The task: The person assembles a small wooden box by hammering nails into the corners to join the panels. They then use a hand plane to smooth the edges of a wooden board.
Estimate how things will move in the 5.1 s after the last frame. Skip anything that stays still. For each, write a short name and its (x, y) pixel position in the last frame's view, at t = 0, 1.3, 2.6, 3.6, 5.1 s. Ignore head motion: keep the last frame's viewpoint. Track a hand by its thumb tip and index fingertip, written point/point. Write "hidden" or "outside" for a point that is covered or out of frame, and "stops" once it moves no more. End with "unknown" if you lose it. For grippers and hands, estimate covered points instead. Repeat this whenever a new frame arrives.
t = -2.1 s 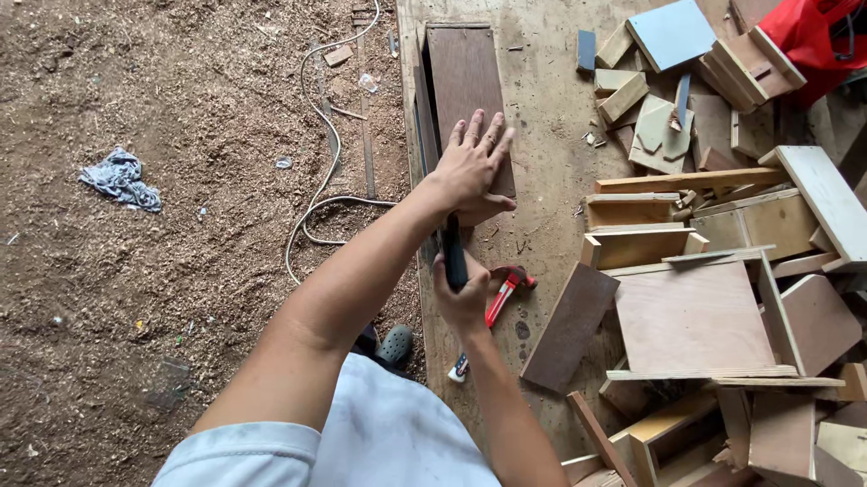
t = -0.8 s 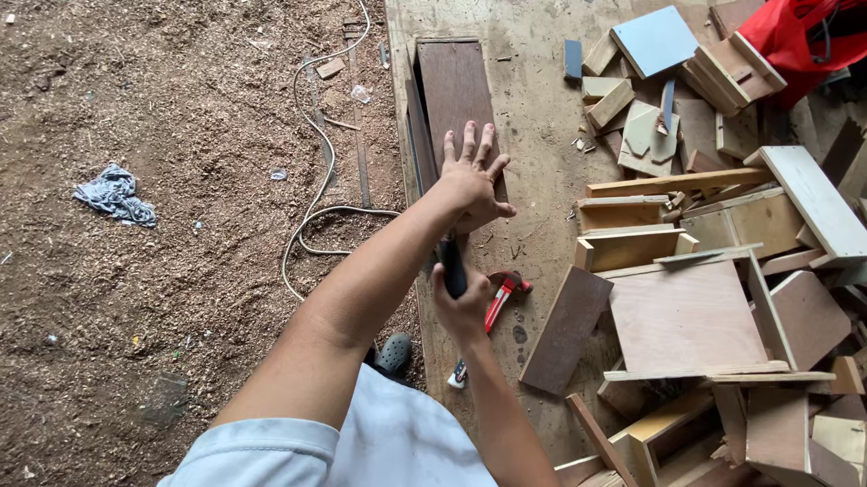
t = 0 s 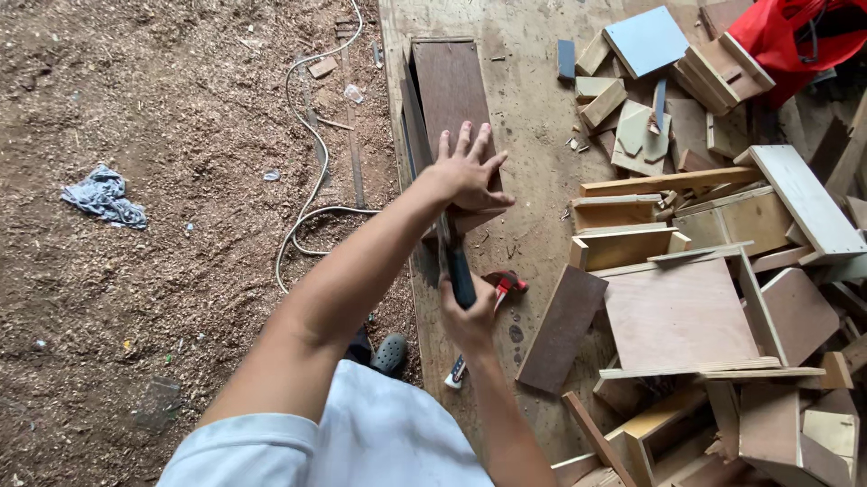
hand saw with dark handle: (448, 238) (427, 187) (404, 187) (414, 179) (422, 210)
left hand: (514, 199)/(505, 151) (418, 204)/(409, 167) (395, 159)/(385, 134) (400, 157)/(394, 127) (401, 158)/(395, 130)
right hand: (443, 276)/(442, 288) (428, 257)/(431, 274) (420, 259)/(429, 219) (429, 258)/(438, 215) (436, 295)/(446, 249)

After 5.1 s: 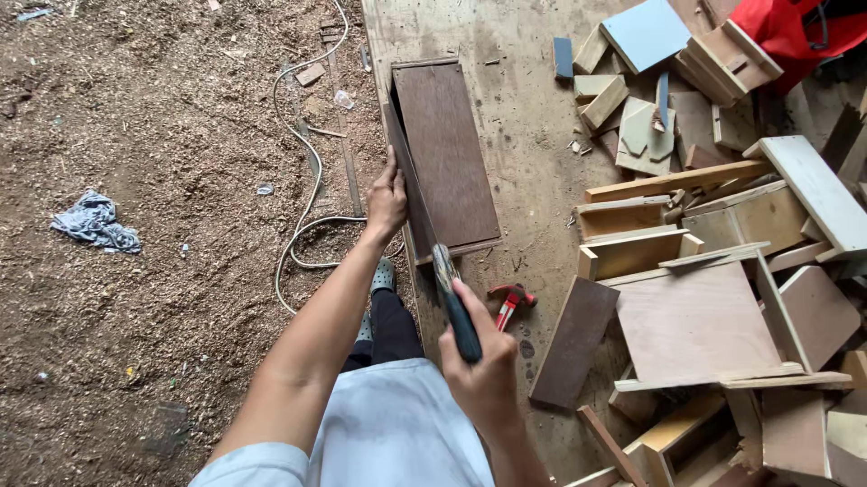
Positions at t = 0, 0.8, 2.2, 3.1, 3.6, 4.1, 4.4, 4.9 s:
hand saw with dark handle: (431, 235) (423, 199) (417, 182) (409, 171) (410, 171) (416, 176) (421, 171) (416, 166)
right hand: (452, 324)/(459, 275) (431, 283)/(457, 238) (435, 261)/(455, 248) (416, 247)/(433, 233) (422, 252)/(438, 239) (434, 262)/(450, 246) (444, 249)/(461, 237) (435, 235)/(453, 223)

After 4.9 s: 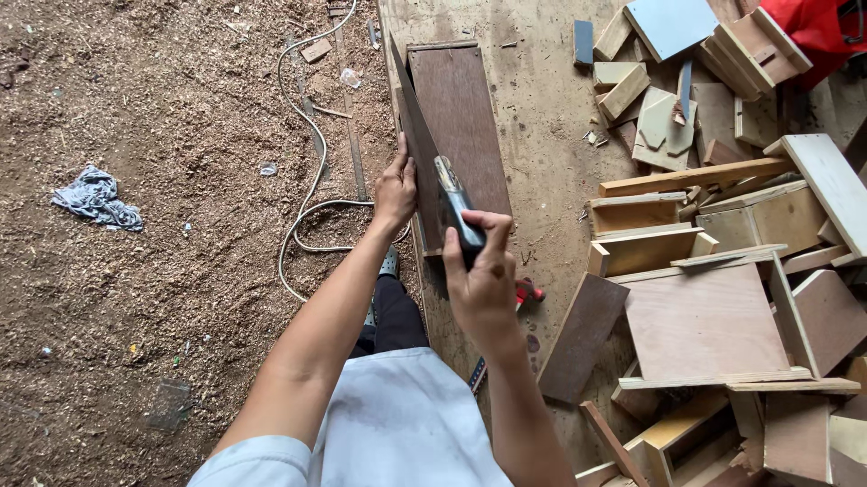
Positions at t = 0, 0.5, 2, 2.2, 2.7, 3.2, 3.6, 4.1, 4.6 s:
hand saw with dark handle: (433, 158) (434, 155) (430, 161) (446, 195) (446, 196) (441, 192) (444, 200) stops
right hand: (449, 231)/(468, 220) (447, 226)/(465, 213) (443, 240)/(463, 223) (476, 292)/(490, 276) (475, 290)/(496, 274) (467, 279)/(483, 263) (473, 301)/(490, 282) (477, 298)/(498, 279) (471, 304)/(491, 286)

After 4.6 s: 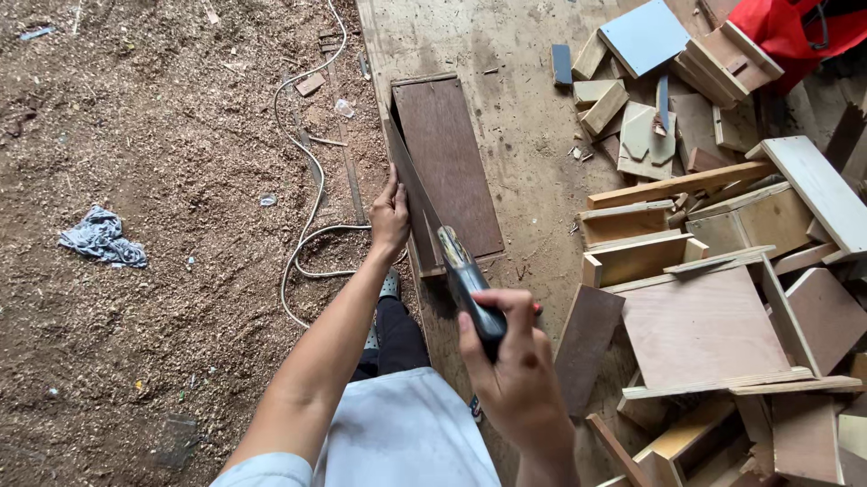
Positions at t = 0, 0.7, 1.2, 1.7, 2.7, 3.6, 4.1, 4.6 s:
hand saw with dark handle: (436, 226) (421, 185) (421, 187) (423, 192) (434, 198) (427, 178) (426, 188) (434, 198)
right hand: (467, 320)/(485, 302) (432, 249)/(450, 235) (431, 250)/(449, 235) (438, 267)/(453, 252) (456, 279)/(469, 264) (442, 246)/(460, 231) (440, 264)/(457, 248) (455, 277)/(471, 261)

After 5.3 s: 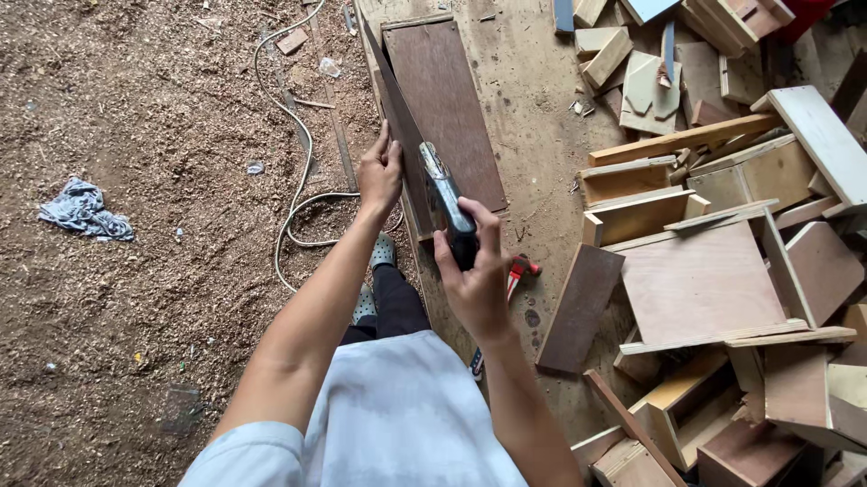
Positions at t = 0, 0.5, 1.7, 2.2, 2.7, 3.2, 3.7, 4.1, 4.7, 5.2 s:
hand saw with dark handle: (417, 145) (436, 178) (427, 161) (419, 152) (423, 145) (419, 145) (421, 149) (420, 146) (422, 152) (413, 143)
left hand: (397, 141)/(386, 119) (395, 129)/(389, 109) (407, 168)/(392, 138) (408, 169)/(391, 139) (413, 168)/(396, 138) stops
right hand: (440, 233)/(467, 202) (464, 275)/(484, 245) (452, 243)/(475, 217) (443, 232)/(465, 210) (447, 222)/(467, 196) (442, 222)/(462, 198) (443, 228)/(462, 205) (444, 224)/(463, 198) (452, 241)/(469, 216) (433, 221)/(451, 198)

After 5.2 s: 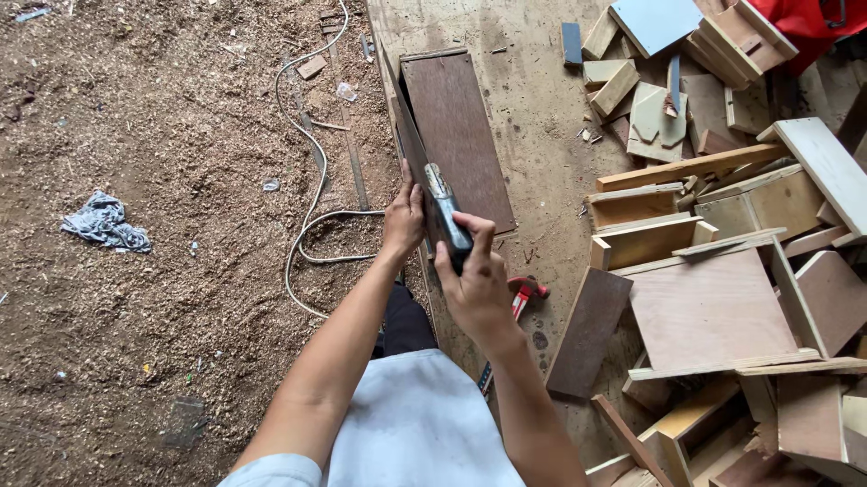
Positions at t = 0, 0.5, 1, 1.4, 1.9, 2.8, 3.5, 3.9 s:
hand saw with dark handle: (424, 165) (427, 162) (428, 162) (459, 196) (445, 184) (437, 163) (428, 149) (452, 197)
right hand: (440, 239)/(459, 217) (446, 239)/(464, 216) (442, 251)/(473, 219) (495, 295)/(526, 257) (486, 288)/(510, 244) (476, 252)/(497, 210) (464, 236)/(482, 189) (494, 299)/(517, 239)

